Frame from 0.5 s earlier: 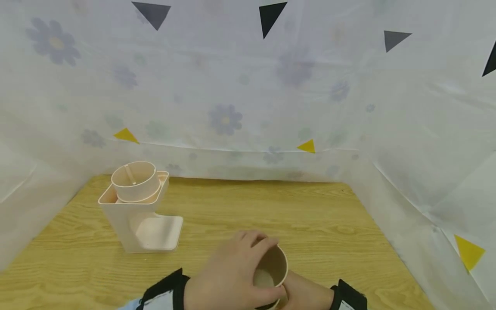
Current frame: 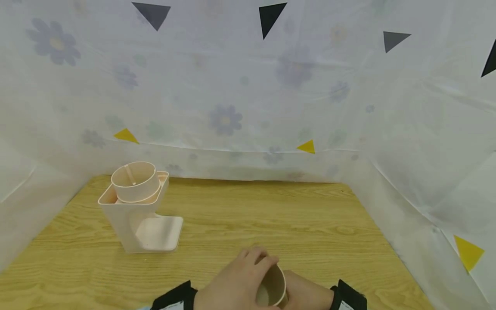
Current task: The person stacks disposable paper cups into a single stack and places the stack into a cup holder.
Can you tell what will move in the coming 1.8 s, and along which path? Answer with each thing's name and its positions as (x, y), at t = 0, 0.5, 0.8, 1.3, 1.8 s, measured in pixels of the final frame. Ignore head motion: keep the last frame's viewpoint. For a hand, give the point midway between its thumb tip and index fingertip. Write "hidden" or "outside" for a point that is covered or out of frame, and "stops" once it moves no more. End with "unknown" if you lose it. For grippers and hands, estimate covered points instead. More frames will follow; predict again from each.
stack of brown paper cups: (263, 303) (264, 299) (263, 297) (259, 289) hidden
left hand: (284, 282) (281, 287) (280, 287) (258, 276) unknown

